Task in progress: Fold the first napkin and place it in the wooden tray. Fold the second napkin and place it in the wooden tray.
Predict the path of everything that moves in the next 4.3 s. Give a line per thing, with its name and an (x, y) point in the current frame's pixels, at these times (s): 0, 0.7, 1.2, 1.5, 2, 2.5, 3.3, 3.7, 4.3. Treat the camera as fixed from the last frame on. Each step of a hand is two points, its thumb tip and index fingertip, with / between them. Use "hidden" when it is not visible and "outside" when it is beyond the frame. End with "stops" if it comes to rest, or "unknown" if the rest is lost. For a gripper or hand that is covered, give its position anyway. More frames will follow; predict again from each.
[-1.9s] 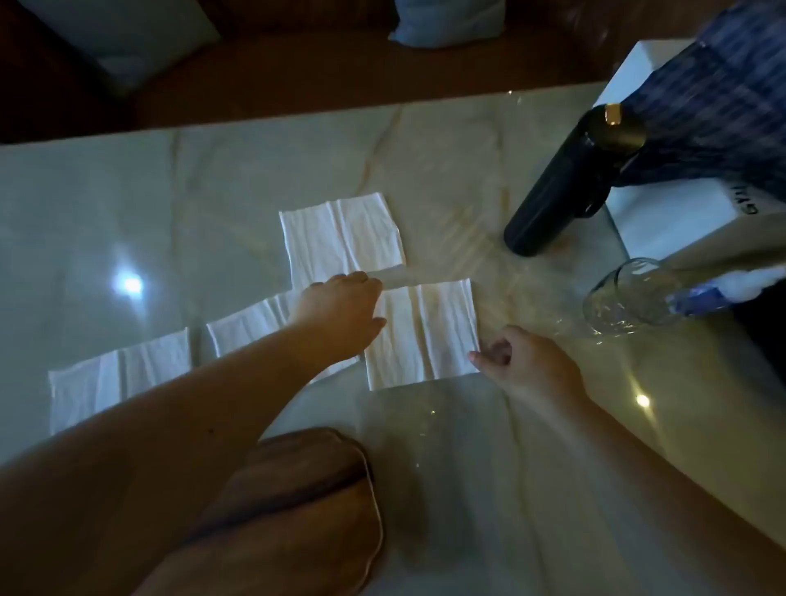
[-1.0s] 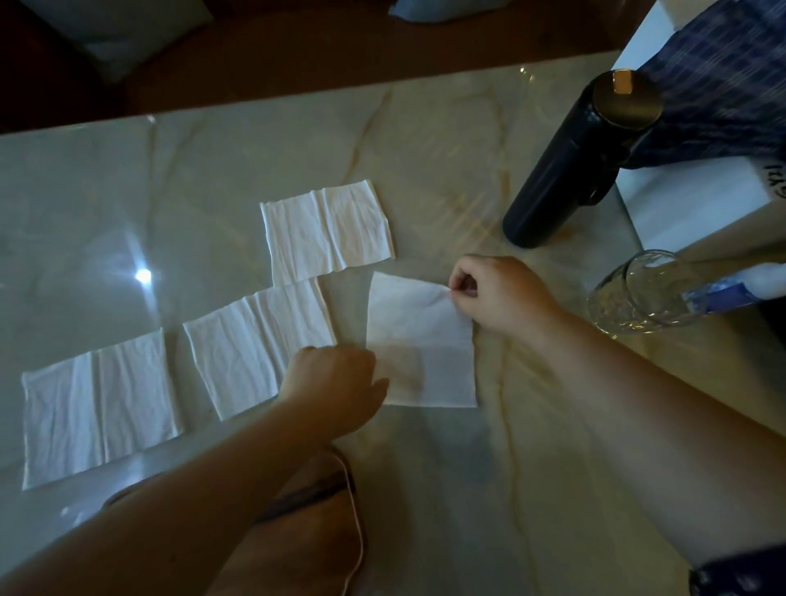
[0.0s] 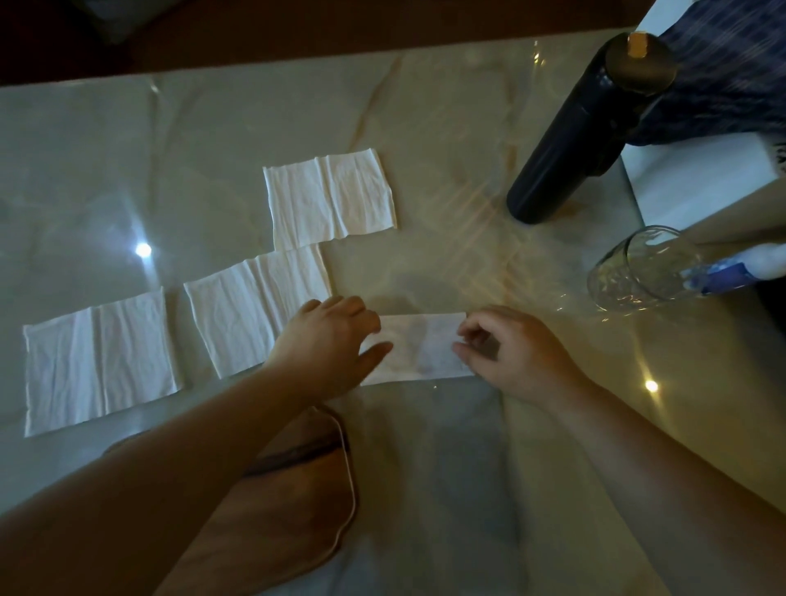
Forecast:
white napkin: (415, 348) (397, 355) (245, 485) (218, 501) stops
white napkin: (255, 308) (255, 308) (255, 308) (255, 308) (265, 310) (282, 313) (259, 350) (282, 345) (240, 362)
left hand: (392, 342)/(380, 325) (355, 341)/(356, 336) (167, 474)/(160, 472) (147, 498)/(135, 493) (170, 352)/(170, 345) (230, 300)/(218, 280) (179, 335)/(169, 342) (225, 318)/(223, 301) (191, 338)/(187, 338)
right hand: (455, 350)/(462, 340) (438, 341)/(445, 340) (292, 445)/(292, 444) (251, 463)/(252, 457) (321, 312)/(339, 312) (330, 311)/(337, 311) (295, 354)/(293, 348) (310, 310)/(317, 292) (267, 333)/(270, 330)

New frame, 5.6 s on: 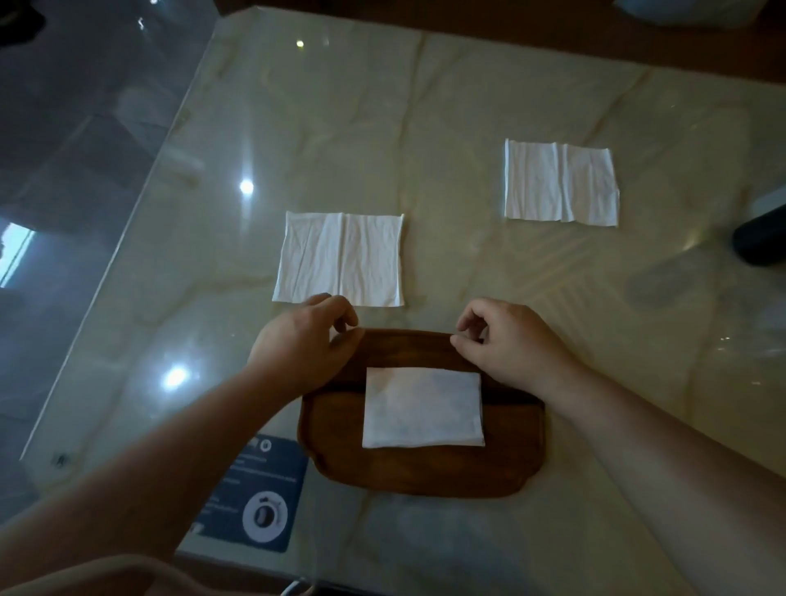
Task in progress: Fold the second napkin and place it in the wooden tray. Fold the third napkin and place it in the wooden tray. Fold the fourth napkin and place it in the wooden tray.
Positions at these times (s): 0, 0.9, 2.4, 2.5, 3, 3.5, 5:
white napkin: (340, 259) (354, 263) (374, 299) (381, 294) (425, 367) (424, 414) (398, 414)
left hand: (360, 328)/(354, 325) (315, 244)/(304, 230) (343, 265)/(342, 260) (343, 262)/(341, 261) (372, 334)/(372, 334) (381, 372)/(383, 369) (529, 209)/(528, 179)
right hand: (451, 336)/(461, 330) (408, 262)/(414, 266) (403, 270)/(411, 273) (407, 261)/(413, 265) (451, 329)/(461, 332) (461, 383)/(466, 383) (604, 208)/(616, 207)

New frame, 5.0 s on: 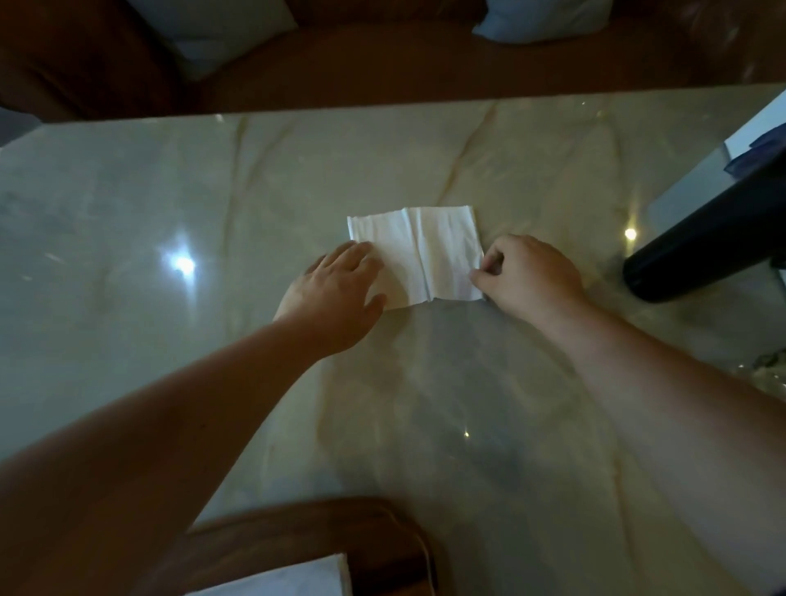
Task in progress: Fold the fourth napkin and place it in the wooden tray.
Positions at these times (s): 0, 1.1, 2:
white napkin: (416, 256) (418, 361) (359, 436)
left hand: (384, 298)/(378, 259) (373, 340)/(372, 329) (318, 398)/(319, 393)
right hand: (471, 273)/(484, 270) (450, 369)/(460, 363) (407, 389)/(415, 389)

